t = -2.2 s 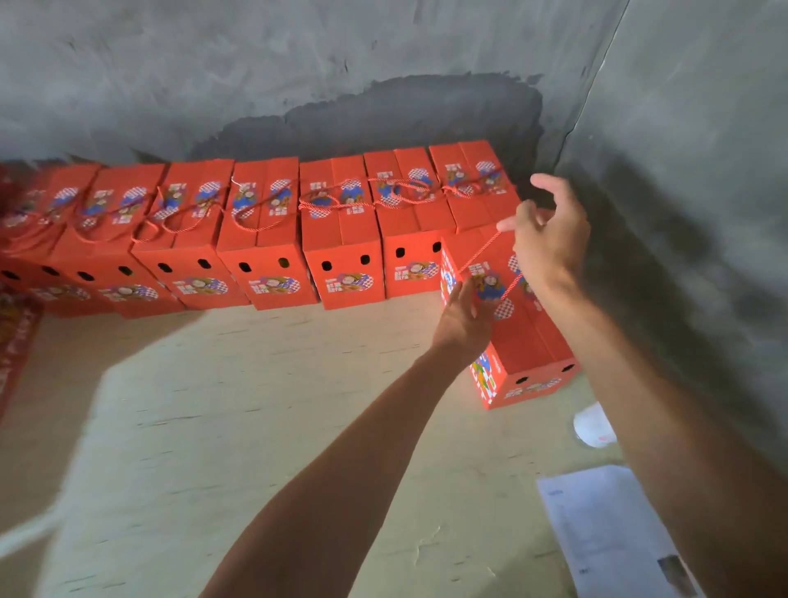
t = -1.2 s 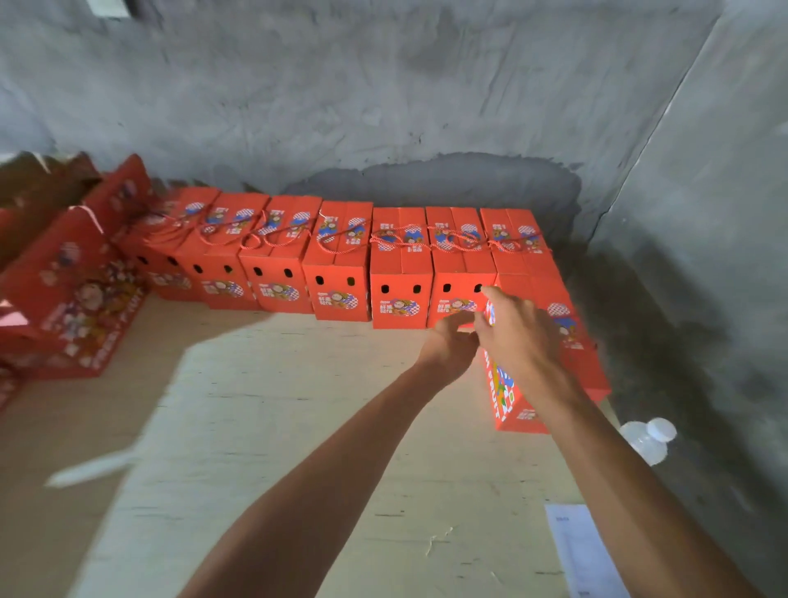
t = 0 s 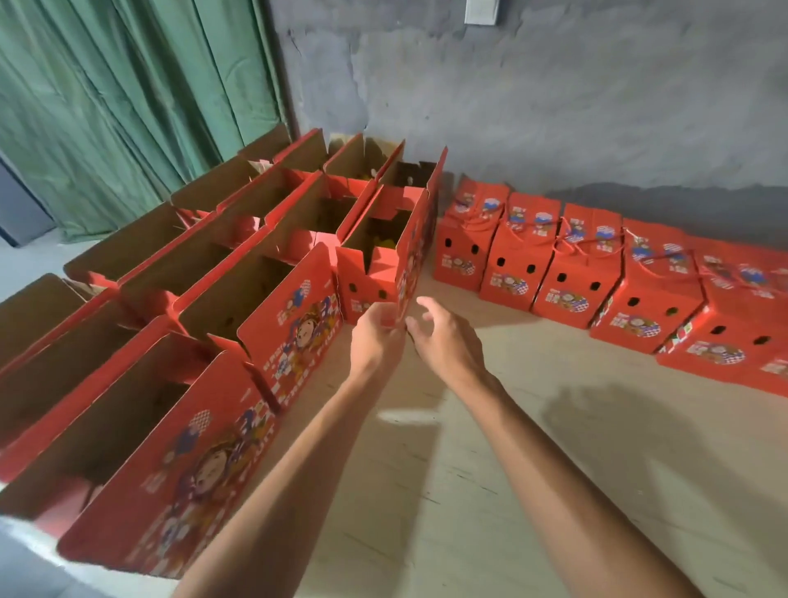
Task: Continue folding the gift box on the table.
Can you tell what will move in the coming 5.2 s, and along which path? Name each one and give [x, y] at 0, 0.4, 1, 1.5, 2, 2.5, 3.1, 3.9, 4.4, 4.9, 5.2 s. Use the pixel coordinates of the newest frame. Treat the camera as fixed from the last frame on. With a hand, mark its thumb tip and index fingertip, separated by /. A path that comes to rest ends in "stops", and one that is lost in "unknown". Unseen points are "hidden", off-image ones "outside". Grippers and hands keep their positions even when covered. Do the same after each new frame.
red fruit gift box: [379, 256] [383, 251] [393, 261] [405, 303] [501, 405] [630, 503] [634, 523] [638, 514] [632, 517] [623, 524] [612, 523]
left hand: [398, 323]/[398, 311] [373, 265]/[378, 245] [375, 261]/[380, 253] [444, 323]/[448, 315] [664, 476]/[658, 467] outside [747, 596]/[713, 578] [691, 557]/[670, 525] [636, 499]/[577, 439] [671, 499]/[606, 442] [653, 475]/[622, 471]
right hand: [409, 318]/[418, 298] [388, 274]/[388, 250] [409, 272]/[418, 256] [460, 308]/[458, 295] [682, 451]/[651, 439] outside outside [771, 515]/outside outside outside outside

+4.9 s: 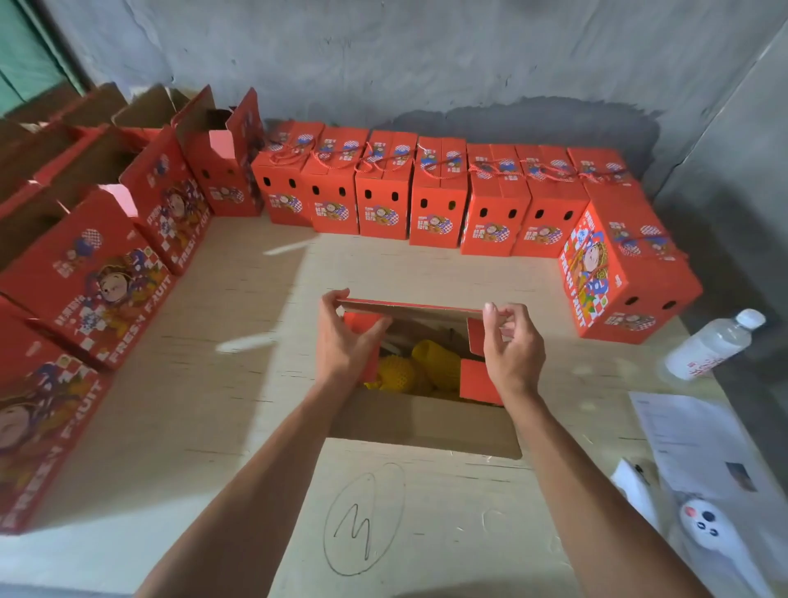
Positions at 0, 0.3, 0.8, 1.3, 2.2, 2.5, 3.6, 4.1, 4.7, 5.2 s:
red fruit gift box: [425, 374] [423, 379] [421, 376] [420, 377] [418, 378] [418, 377] [411, 357] [408, 370] [404, 373] [401, 373]
left hand: [389, 318]/[348, 293] [374, 304]/[360, 311] [381, 339]/[367, 315] [376, 342]/[368, 315] [363, 345]/[372, 326] [369, 340]/[356, 308] [389, 355]/[339, 352] [416, 367]/[364, 338] [388, 320]/[397, 308] [389, 317]/[388, 302]
right hand: [493, 305]/[497, 315] [484, 328]/[497, 319] [480, 352]/[487, 331] [477, 361]/[488, 339] [478, 362]/[488, 341] [482, 355]/[492, 337] [464, 307]/[463, 301] [414, 322]/[420, 299] [403, 324]/[418, 295] [404, 330]/[415, 302]

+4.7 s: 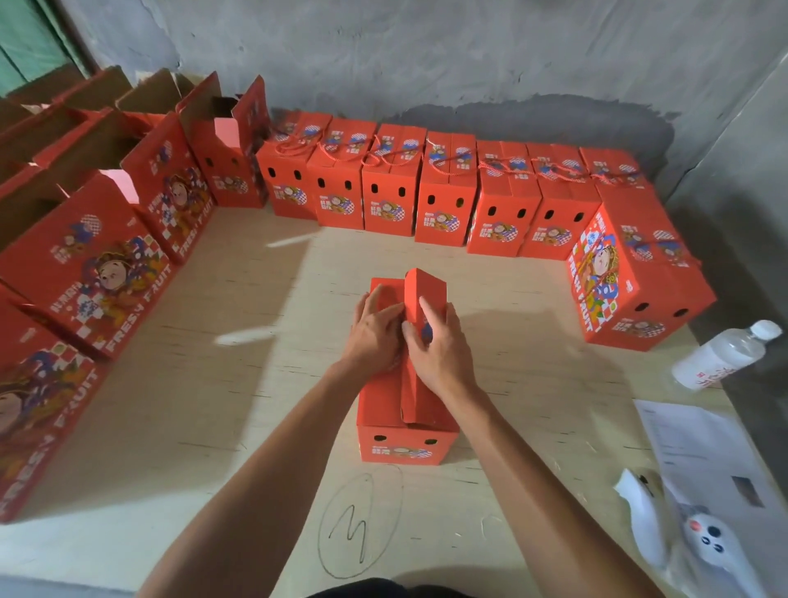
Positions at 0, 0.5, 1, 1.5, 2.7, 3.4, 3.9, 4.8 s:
left hand: [392, 319]/[401, 307] [393, 316]/[392, 300] [396, 309]/[405, 295] [416, 291]/[413, 304] [413, 290]/[411, 289] [416, 287]/[368, 288] [420, 288]/[400, 283] [417, 291]/[405, 274]
right hand: [407, 324]/[423, 295] [408, 330]/[421, 301] [411, 329]/[419, 296] [390, 357]/[419, 300] [402, 388]/[419, 340] [407, 388]/[415, 349] [401, 406]/[426, 348] [413, 403]/[420, 365]

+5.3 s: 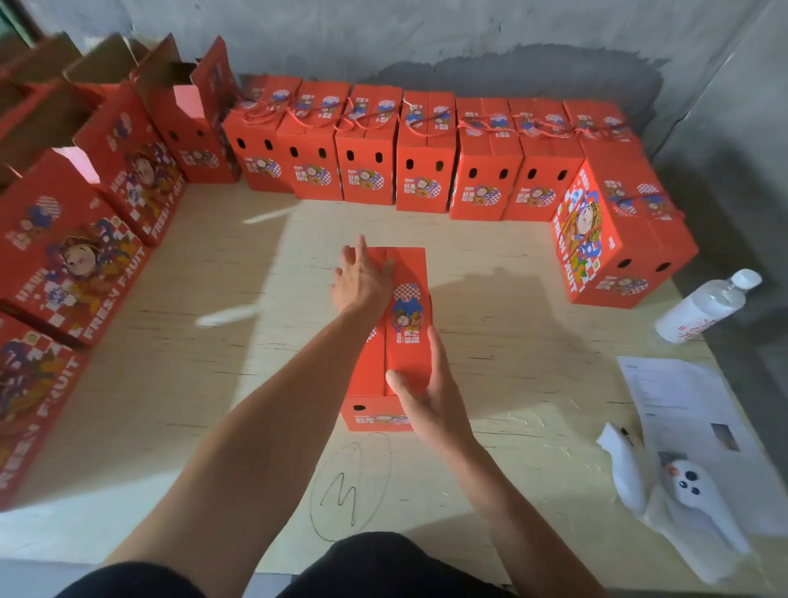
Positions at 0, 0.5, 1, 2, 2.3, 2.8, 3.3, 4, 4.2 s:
red fruit gift box: [388, 339] [386, 341] [389, 345] [391, 340] [390, 340] [389, 338] [421, 328] [528, 257] [538, 253]
left hand: [390, 260]/[361, 242] [386, 269]/[351, 276] [383, 344]/[375, 330] [344, 290]/[333, 317] [359, 284]/[383, 288] [401, 309]/[384, 282] [454, 289]/[427, 243] [542, 233]/[522, 181] [561, 226]/[536, 181]
right hand: [394, 371]/[431, 323] [395, 363]/[433, 324] [389, 283]/[424, 283] [428, 272]/[434, 301] [378, 261]/[373, 296] [367, 264]/[376, 283] [443, 204]/[436, 213] [588, 117]/[582, 115] [606, 112]/[593, 108]

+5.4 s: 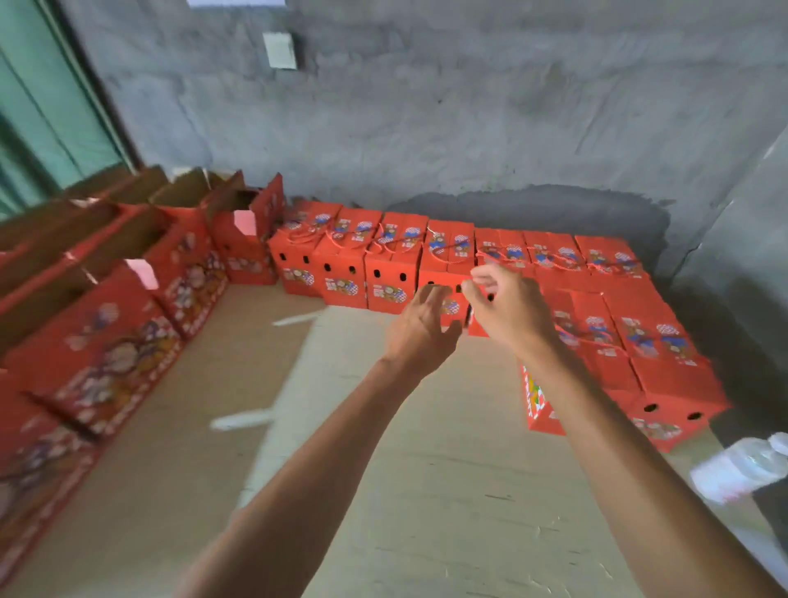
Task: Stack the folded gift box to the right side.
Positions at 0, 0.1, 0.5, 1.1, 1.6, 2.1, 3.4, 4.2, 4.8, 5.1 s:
red fruit gift box: [246, 232] [246, 232] [246, 232] [246, 232] [251, 228] [265, 236] [283, 389] [437, 459] [447, 456] [455, 439]
left hand: [456, 318]/[448, 290] [401, 319]/[393, 290] [191, 319]/[187, 292] [154, 247]/[153, 230] [226, 222]/[224, 200] [255, 240]/[247, 219] [297, 418]/[283, 388] [487, 503]/[478, 494] [389, 394]/[377, 387] [396, 377]/[372, 383]
right hand: [467, 281]/[471, 275] [413, 285]/[418, 276] [182, 304]/[195, 295] [147, 235]/[154, 236] [240, 211]/[244, 205] [263, 222]/[267, 220] [296, 387]/[307, 373] [512, 477]/[509, 496] [470, 476]/[537, 499] [476, 449]/[532, 449]

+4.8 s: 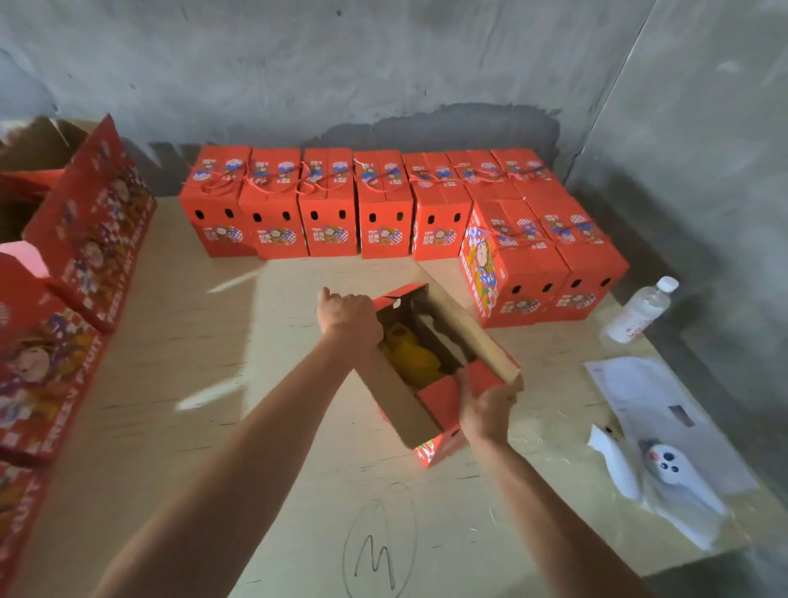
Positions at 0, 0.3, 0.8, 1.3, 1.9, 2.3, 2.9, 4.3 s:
red fruit gift box: [425, 367] [427, 351] [407, 361] [410, 362] [415, 373] [418, 373] [407, 370] [404, 371]
left hand: [370, 321]/[356, 318] [374, 302]/[347, 317] [356, 371]/[318, 387] [356, 367]/[343, 341] [352, 363]/[352, 361] [339, 352]/[322, 341] [340, 356]/[342, 342] [380, 372]/[342, 340]
right hand: [459, 369]/[513, 372] [457, 348]/[499, 337] [433, 334]/[462, 309] [438, 335]/[470, 292] [442, 317]/[460, 305] [451, 321]/[458, 306] [449, 345]/[453, 320] [455, 339]/[449, 318]

